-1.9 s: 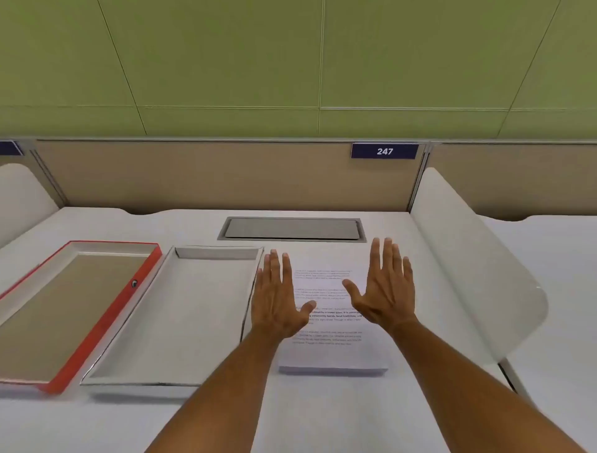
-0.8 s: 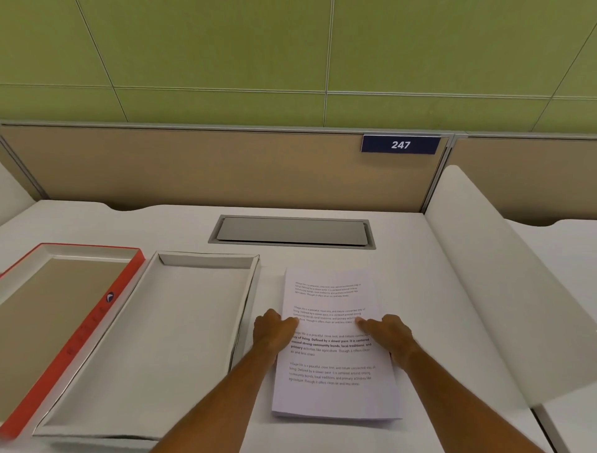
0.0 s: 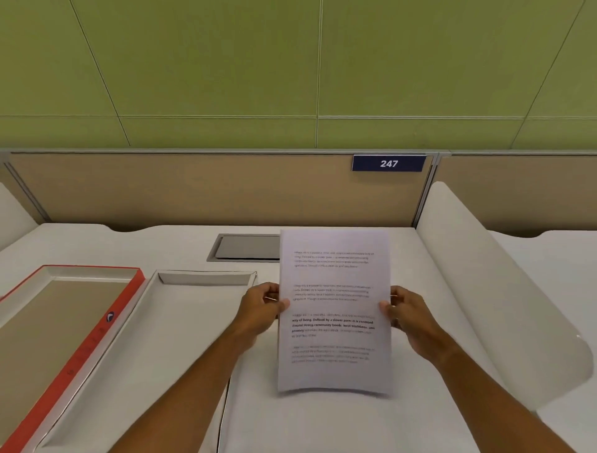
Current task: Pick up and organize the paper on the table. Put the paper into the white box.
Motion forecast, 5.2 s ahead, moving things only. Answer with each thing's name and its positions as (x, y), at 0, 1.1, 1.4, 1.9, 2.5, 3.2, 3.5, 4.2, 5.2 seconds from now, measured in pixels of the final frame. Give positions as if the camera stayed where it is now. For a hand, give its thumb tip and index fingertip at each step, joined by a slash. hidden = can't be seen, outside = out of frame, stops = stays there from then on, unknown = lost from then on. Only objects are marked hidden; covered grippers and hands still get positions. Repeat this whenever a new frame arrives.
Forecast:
stack of printed paper: (335, 310) (337, 307) (338, 307) (338, 303) (336, 305) (273, 319) (204, 334) (175, 347) (166, 352)
left hand: (286, 300)/(286, 293) (290, 228)/(290, 245) (290, 230)/(292, 245) (281, 275)/(277, 268) (282, 307)/(278, 300) (210, 312)/(209, 307) (156, 322)/(155, 322) (140, 332)/(130, 329) (136, 309)/(145, 334)
right hand: (381, 303)/(375, 296) (392, 240)/(387, 256) (392, 237)/(384, 245) (381, 290)/(385, 278) (383, 325)/(381, 318) (322, 314)/(316, 318) (255, 324)/(256, 339) (216, 336)/(219, 338) (195, 336)/(200, 352)

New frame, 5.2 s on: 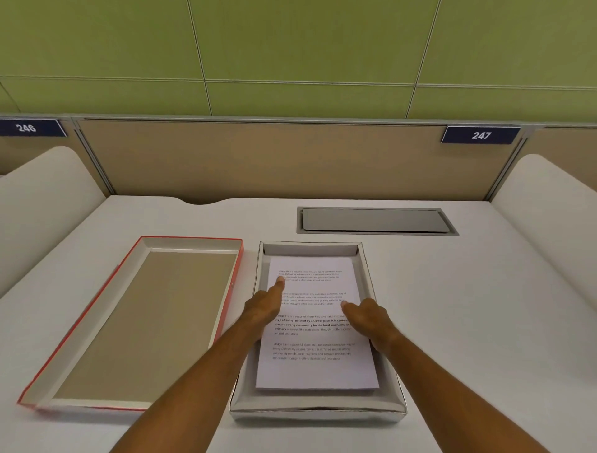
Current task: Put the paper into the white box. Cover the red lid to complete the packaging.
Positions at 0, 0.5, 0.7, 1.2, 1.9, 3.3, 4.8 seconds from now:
red box lid: (154, 316) (154, 316) (154, 316) (154, 316) (154, 316) (154, 278) (315, 304)
left hand: (281, 277)/(283, 301) (297, 392)/(270, 316) (288, 384)/(271, 316) (304, 387)/(272, 316) (279, 363)/(235, 306) (119, 250)/(113, 254) (245, 316)/(241, 327)
right hand: (343, 303)/(348, 317) (336, 394)/(353, 325) (346, 383)/(353, 323) (343, 383)/(352, 322) (279, 364)/(304, 296) (222, 307)/(241, 286) (387, 306)/(378, 315)

